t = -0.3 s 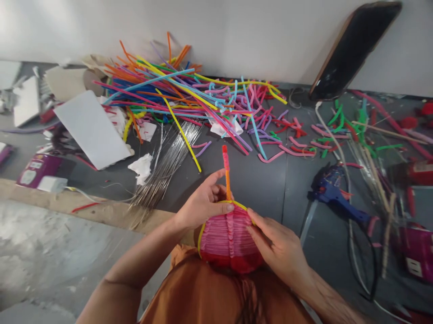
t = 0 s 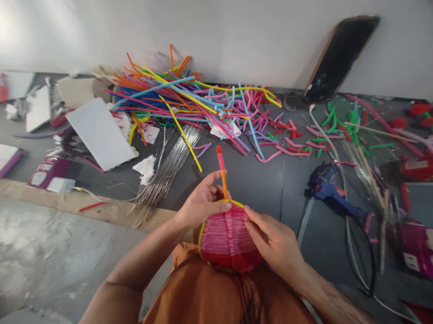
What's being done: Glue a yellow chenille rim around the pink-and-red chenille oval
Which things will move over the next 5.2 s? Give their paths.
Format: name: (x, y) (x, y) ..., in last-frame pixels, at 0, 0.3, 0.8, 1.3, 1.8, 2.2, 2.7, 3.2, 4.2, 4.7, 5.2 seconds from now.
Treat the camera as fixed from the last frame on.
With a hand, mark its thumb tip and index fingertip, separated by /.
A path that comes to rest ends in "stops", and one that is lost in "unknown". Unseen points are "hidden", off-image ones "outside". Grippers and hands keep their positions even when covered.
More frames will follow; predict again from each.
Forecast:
pink-and-red chenille oval: (230, 237) (232, 234) (244, 230) (243, 241) (244, 241) (247, 246) (240, 237) (236, 198) (257, 208) (262, 213) (261, 213)
yellow chenille stem: (244, 206) (243, 203) (241, 193) (228, 202) (237, 207) (242, 213) (248, 205) (238, 166) (267, 174) (274, 181) (273, 181)
blue hot glue gun: (329, 192) (329, 192) (329, 192) (329, 192) (329, 192) (329, 192) (329, 192) (333, 191) (384, 221) (301, 202) (303, 203)
left hand: (234, 205)/(226, 173) (230, 209)/(221, 172) (194, 195)/(169, 168) (224, 208)/(240, 182) (228, 211)/(237, 187) (233, 210)/(245, 197) (225, 206)/(232, 199) (218, 186)/(215, 175) (238, 189)/(239, 179) (243, 192)/(246, 180) (243, 192)/(247, 180)
right hand: (251, 223)/(239, 207) (253, 218)/(241, 204) (254, 207)/(240, 195) (245, 210)/(227, 204) (247, 213)/(236, 208) (248, 217)/(236, 213) (294, 213)/(285, 196) (341, 206)/(345, 195) (370, 229)/(333, 214) (299, 212)/(289, 215) (300, 212)/(290, 214)

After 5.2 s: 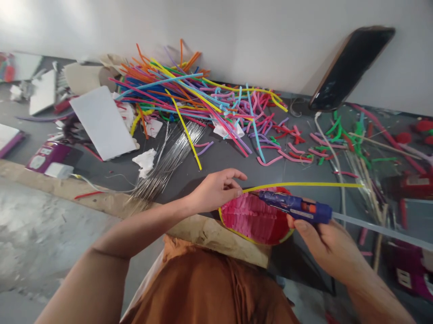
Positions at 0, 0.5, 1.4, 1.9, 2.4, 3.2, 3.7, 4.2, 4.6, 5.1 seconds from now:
pink-and-red chenille oval: (257, 216) (257, 217) (256, 214) (250, 210) (252, 233) (249, 236) (250, 237) stops
yellow chenille stem: (272, 185) (274, 185) (271, 182) (267, 180) (268, 204) (245, 211) (246, 211) stops
blue hot glue gun: (301, 209) (306, 210) (332, 217) (328, 214) (332, 213) stops
left hand: (241, 193)/(246, 182) (241, 193)/(246, 182) (238, 191)/(242, 180) (233, 188)/(236, 177) (240, 203)/(247, 190) (239, 208)/(251, 196) (240, 210)/(252, 197) (241, 209)/(249, 197) (242, 210)/(250, 204) (246, 214)/(251, 216)
right hand: (297, 218)/(287, 220) (297, 217)/(290, 200) (321, 221)/(322, 199) (332, 225)/(330, 198) unknown

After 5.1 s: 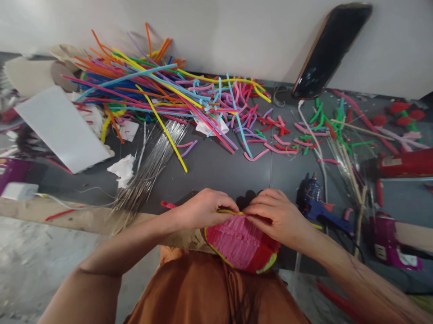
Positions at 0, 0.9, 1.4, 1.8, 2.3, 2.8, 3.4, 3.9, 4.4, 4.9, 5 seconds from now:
yellow chenille stem: (239, 213) (247, 212) (244, 208) (246, 207) (245, 208) (236, 209) (234, 209) (300, 215) (241, 211) stops
left hand: (236, 215)/(241, 217) (233, 215)/(238, 217) (228, 215)/(240, 206) (230, 211)/(238, 200) (228, 209)/(229, 211) (231, 209)/(233, 212) (232, 211)/(234, 214) stops
right hand: (248, 215)/(244, 215) (267, 212)/(254, 212) (260, 215)/(251, 210) (261, 213)/(251, 209) (261, 214)/(252, 210) (242, 209)/(235, 209) (248, 211)/(238, 213) (242, 219)/(236, 214) (247, 220)/(238, 207) (261, 221)/(250, 212) (262, 220)/(251, 212)

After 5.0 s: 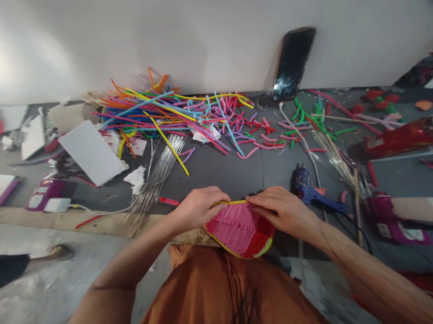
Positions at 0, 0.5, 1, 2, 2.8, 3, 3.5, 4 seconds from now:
pink-and-red chenille oval: (239, 229) (230, 194) (217, 207) (220, 206) stops
yellow chenille stem: (239, 202) (242, 202) (225, 234) (231, 231) stops
left hand: (226, 203)/(230, 206) (212, 205)/(219, 203) (205, 236)/(210, 233) (210, 232)/(217, 228) (212, 229)/(215, 228) (212, 228)/(214, 227) (214, 231)/(224, 227) (219, 235)/(225, 229)
right hand: (256, 207)/(245, 201) (261, 199)/(249, 181) (241, 230)/(235, 228) (248, 228)/(249, 228) (241, 234)/(240, 228) (242, 233)/(237, 231) (244, 231)/(237, 232) (244, 227)/(237, 228)

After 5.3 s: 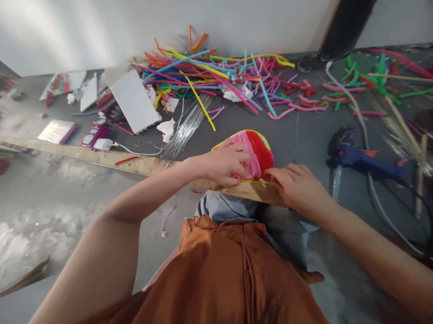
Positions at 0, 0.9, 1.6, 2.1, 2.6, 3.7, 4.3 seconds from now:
yellow chenille stem: (254, 181) (262, 176) (264, 180) (263, 180) (263, 179) (272, 178) (274, 178)
blue hot glue gun: (354, 157) (354, 157) (349, 155) (372, 150) hidden (296, 191) (295, 192)
left hand: (241, 180)/(249, 181) (244, 190)/(246, 181) (244, 197)/(243, 183) (244, 197)/(244, 183) (236, 184)/(248, 180) (241, 176)/(250, 178) (241, 175)/(249, 178)
right hand: (272, 180)/(266, 175) (291, 170)/(287, 155) (359, 168)/(366, 140) (365, 161)/(381, 137) unknown

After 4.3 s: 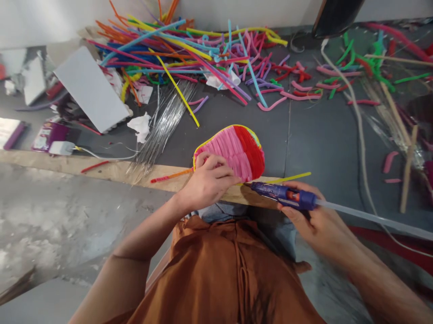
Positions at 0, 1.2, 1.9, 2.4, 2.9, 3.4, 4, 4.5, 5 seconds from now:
pink-and-red chenille oval: (230, 155) (230, 154) (230, 154) (230, 154) (231, 154) (232, 152) (232, 155) (235, 153) (241, 153)
yellow chenille stem: (265, 183) (272, 183) (257, 183) (255, 184) (257, 184) (251, 184) (245, 183) stops
blue hot glue gun: (287, 195) (293, 197) (295, 199) (338, 192) (348, 152) (351, 153) stops
left hand: (230, 180)/(239, 182) (232, 181)/(241, 181) (231, 180)/(239, 181) (230, 180)/(240, 181) (230, 181)/(240, 181) (234, 182)/(239, 180) (208, 180)/(211, 176) (214, 184)/(218, 164) (235, 178)/(241, 136)
right hand: (286, 204)/(281, 187) (288, 206)/(285, 189) (290, 206)/(289, 188) (322, 198)/(335, 175) (363, 166)/(348, 151) (270, 181)/(270, 184) (270, 180)/(269, 182) (275, 182)/(264, 182) (270, 186)/(262, 184)

